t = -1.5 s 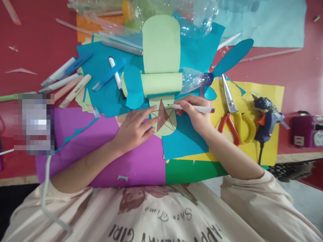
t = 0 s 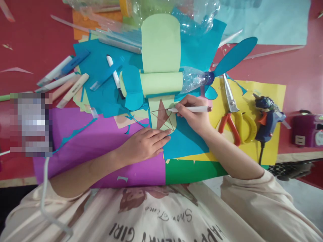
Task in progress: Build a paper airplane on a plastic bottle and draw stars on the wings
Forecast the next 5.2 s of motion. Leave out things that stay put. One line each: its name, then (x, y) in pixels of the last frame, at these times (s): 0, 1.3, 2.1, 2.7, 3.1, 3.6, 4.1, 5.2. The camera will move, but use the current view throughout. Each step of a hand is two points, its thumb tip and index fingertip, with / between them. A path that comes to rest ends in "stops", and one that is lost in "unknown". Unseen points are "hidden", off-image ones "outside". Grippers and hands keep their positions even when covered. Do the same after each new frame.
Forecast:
white marker with brown end: (190, 109) (194, 108) (188, 118) (190, 115) (191, 115) (189, 118) stops
right hand: (175, 104)/(181, 112) (183, 101)/(180, 109) (174, 117)/(176, 117) (176, 114)/(177, 114) (177, 113)/(178, 113) (176, 116)/(176, 120) stops

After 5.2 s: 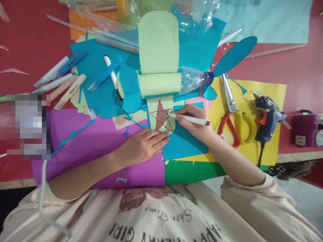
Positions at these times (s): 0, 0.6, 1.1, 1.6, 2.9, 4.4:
white marker with brown end: (189, 119) (189, 120) (191, 116) (192, 116) (189, 120) (196, 115)
right hand: (176, 116)/(177, 120) (176, 118)/(177, 121) (178, 112)/(179, 115) (177, 113)/(180, 115) (177, 118)/(178, 122) (181, 110)/(184, 115)

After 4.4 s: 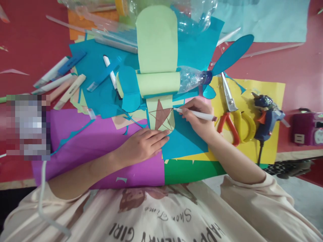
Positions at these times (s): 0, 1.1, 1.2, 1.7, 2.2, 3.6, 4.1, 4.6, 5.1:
white marker with brown end: (195, 114) (193, 118) (189, 121) (185, 126) (185, 124) (186, 122) (187, 121) (186, 123) (187, 120)
right hand: (180, 110)/(183, 114) (179, 113)/(177, 117) (175, 118)/(171, 120) (167, 125)/(168, 128) (168, 124)/(168, 128) (169, 121)/(174, 126) (171, 119)/(176, 125) (172, 122)/(177, 127) (171, 117)/(179, 124)

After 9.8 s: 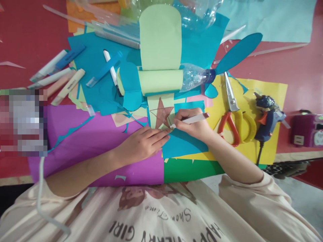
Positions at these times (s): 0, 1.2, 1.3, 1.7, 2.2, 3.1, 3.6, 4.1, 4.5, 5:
right hand: (175, 120)/(183, 126) (176, 121)/(184, 126) (176, 121)/(184, 126) (175, 113)/(180, 119) (176, 117)/(184, 123) (176, 115)/(184, 122) (177, 121)/(185, 126) (173, 114)/(181, 124) (173, 115)/(185, 126) (173, 118)/(184, 127)

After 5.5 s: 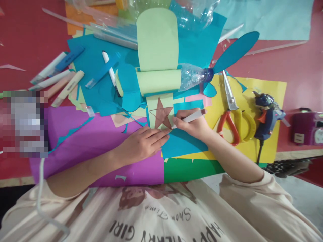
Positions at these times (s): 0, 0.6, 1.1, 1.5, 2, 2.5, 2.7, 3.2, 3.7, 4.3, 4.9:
white marker with brown end: (189, 119) (184, 112) (171, 114) (170, 114) (170, 114) (170, 114) (171, 115) (172, 114) (174, 113) stops
right hand: (172, 118)/(184, 126) (168, 110)/(165, 110) (157, 114)/(158, 115) (156, 116)/(156, 116) (157, 114)/(156, 116) (157, 113)/(159, 115) (157, 115)/(159, 117) (158, 113)/(161, 116) (160, 112)/(163, 115) (160, 114)/(162, 117) (161, 114)/(162, 117)

